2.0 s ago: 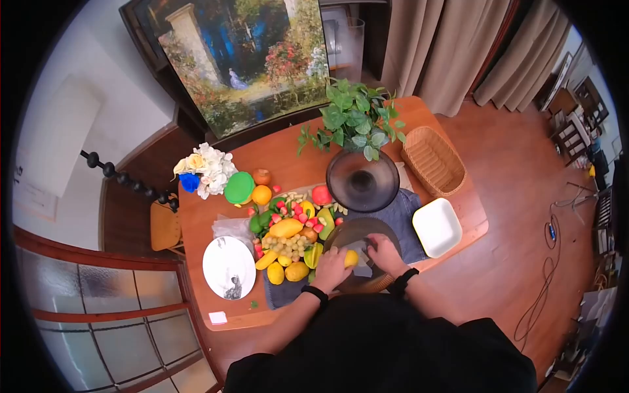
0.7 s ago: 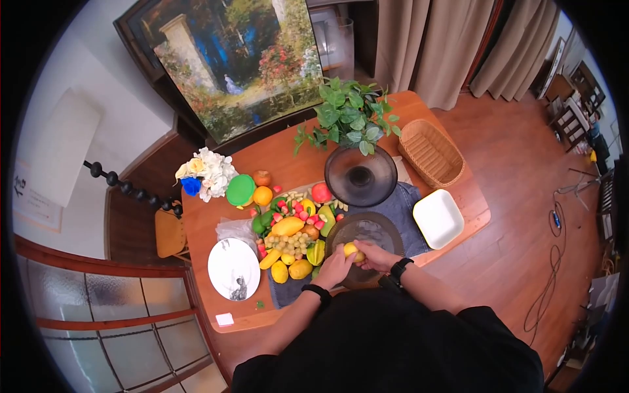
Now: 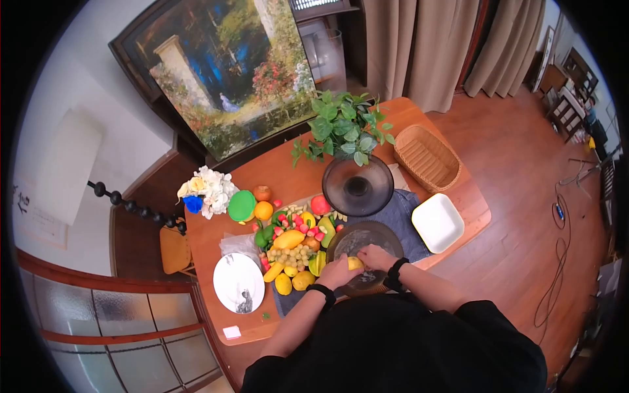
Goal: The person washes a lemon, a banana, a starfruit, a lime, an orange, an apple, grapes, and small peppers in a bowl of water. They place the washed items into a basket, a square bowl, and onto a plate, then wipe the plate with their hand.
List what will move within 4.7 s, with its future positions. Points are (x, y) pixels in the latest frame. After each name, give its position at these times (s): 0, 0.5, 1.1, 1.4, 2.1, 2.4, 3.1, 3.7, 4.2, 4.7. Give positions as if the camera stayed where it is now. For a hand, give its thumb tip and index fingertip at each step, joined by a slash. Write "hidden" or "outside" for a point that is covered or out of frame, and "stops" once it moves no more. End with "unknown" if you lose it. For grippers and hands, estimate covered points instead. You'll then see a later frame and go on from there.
yellow lemon: (354, 263) (354, 262) (357, 259) (351, 269) (353, 272) (353, 269) (358, 267) (353, 279) (356, 268) (352, 270)
left hand: (363, 271)/(346, 260) (356, 273)/(344, 259) (367, 268)/(355, 256) (359, 272)/(357, 275) (353, 286)/(356, 268) (355, 283)/(354, 275) (352, 274)/(352, 261) (348, 297)/(344, 292) (354, 275)/(356, 258) (358, 283)/(354, 275)
right hand: (357, 253)/(361, 260) (355, 251)/(353, 253) (360, 240)/(363, 257) (351, 253)/(354, 258) (348, 257)/(357, 271) (357, 280)/(353, 262) (363, 282)/(370, 278) (362, 284)/(356, 272) (359, 283)/(360, 269) (356, 275)/(353, 262)

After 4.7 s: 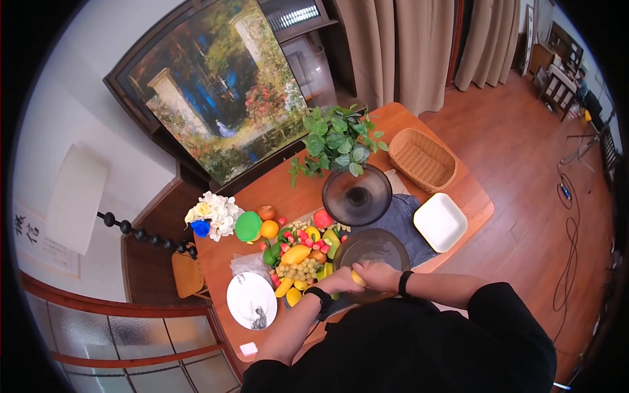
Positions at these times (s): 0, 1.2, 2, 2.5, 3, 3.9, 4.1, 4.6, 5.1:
yellow lemon: (358, 278) (356, 272) (360, 265) (362, 273) (358, 274) (358, 273) (357, 273) (360, 267) (359, 274)
left hand: (364, 290)/(361, 282) (348, 277)/(345, 267) (362, 276)/(351, 264) (360, 282)/(359, 268) (354, 288)/(351, 277) (361, 284)/(346, 272) (361, 283)/(347, 272) (355, 278)/(351, 266) (357, 286)/(353, 268)
right hand: (362, 282)/(358, 270) (363, 255)/(362, 257) (366, 268)/(357, 255) (370, 286)/(370, 276) (364, 273)/(359, 266) (375, 254)/(377, 253) (358, 263)/(356, 266) (365, 280)/(362, 262) (361, 289)/(363, 275)

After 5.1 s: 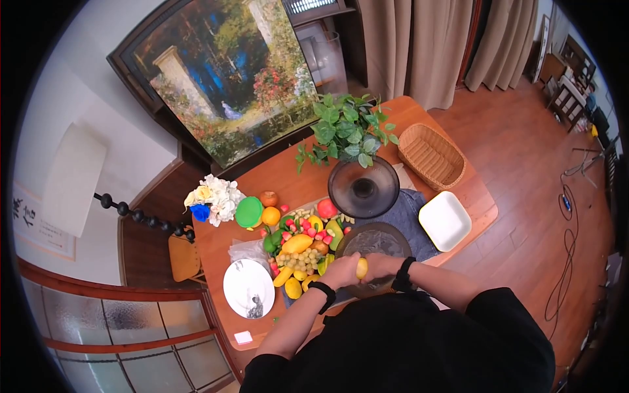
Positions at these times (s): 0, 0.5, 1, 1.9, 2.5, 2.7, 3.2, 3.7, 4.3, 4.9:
yellow lemon: (362, 268) (360, 267) (357, 265) (360, 269) (367, 254) (367, 258) (364, 266) (361, 265) (367, 267) (363, 270)
left hand: (360, 280)/(357, 262) (369, 278)/(359, 278) (366, 277)/(348, 265) (362, 286)/(357, 283) (368, 271)/(355, 252) (371, 270)/(359, 247) (374, 281)/(358, 272) (367, 273)/(352, 263) (375, 275)/(364, 254) (367, 280)/(356, 266)
right hand: (364, 283)/(366, 269) (372, 264)/(374, 261) (360, 251)/(359, 259) (361, 254)/(363, 256) (374, 237)/(370, 253) (371, 239)/(370, 257) (369, 251)/(377, 256) (364, 254)/(363, 259) (367, 253)/(370, 263) (373, 242)/(378, 240)

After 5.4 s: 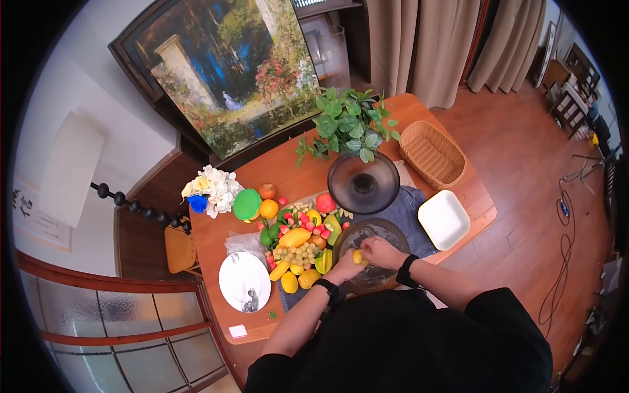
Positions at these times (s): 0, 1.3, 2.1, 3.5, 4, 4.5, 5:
left hand: (363, 260)/(359, 248) (368, 281)/(360, 265) (364, 255)/(362, 247) (352, 244)/(356, 256) (352, 244)/(352, 257) (344, 243)/(348, 256) (341, 241)/(350, 257)
right hand: (361, 250)/(363, 246) (360, 253)/(364, 268) (367, 249)/(359, 259) (359, 243)/(361, 247) stops

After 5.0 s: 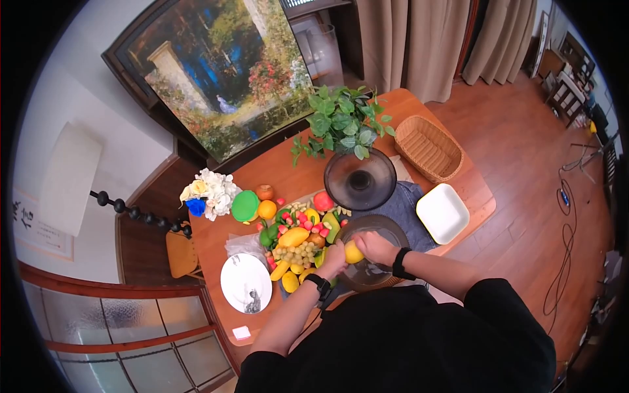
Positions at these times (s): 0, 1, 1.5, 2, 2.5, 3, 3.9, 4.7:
yellow lemon: (353, 252) (352, 256) (357, 252) (357, 253) (360, 251) (357, 255) (358, 252) (364, 258)
left hand: (339, 238)/(348, 254) (350, 246)/(348, 255) (361, 258)/(352, 250) (360, 262)/(351, 246) (366, 263)/(359, 245) (360, 268)/(359, 271) (353, 245)/(351, 243) (353, 239)/(348, 243)
right hand: (358, 240)/(355, 241) (370, 232)/(374, 236) (366, 239)/(366, 246) (363, 241)/(361, 247) (358, 237)/(362, 241) (363, 248)/(358, 241) (358, 242)/(352, 257) (355, 248)/(356, 266)

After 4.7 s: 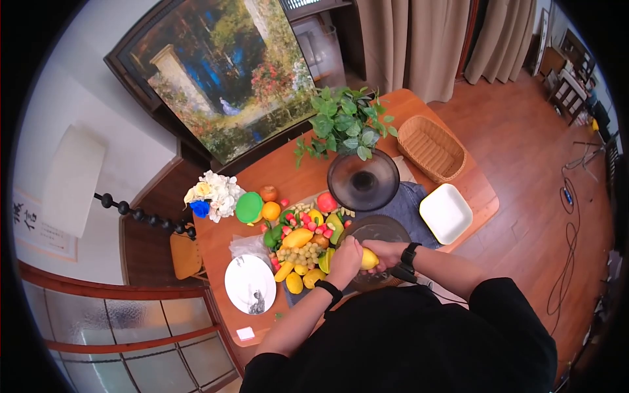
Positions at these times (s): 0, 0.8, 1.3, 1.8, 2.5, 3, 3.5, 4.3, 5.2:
left hand: (356, 240)/(352, 244) (369, 253)/(366, 245) (349, 240)/(364, 258) (359, 249)/(353, 248) (344, 242)/(354, 252) (356, 244)/(365, 256) (350, 248)/(353, 254) (349, 242)/(357, 248) (351, 244)/(356, 249)
right hand: (359, 249)/(359, 266) (357, 244)/(358, 258) (352, 244)/(356, 247) (354, 245)/(354, 263) (352, 248)/(358, 245) (362, 239)/(363, 253) (377, 238)/(380, 238) (356, 242)/(355, 262) (364, 242)/(361, 246)

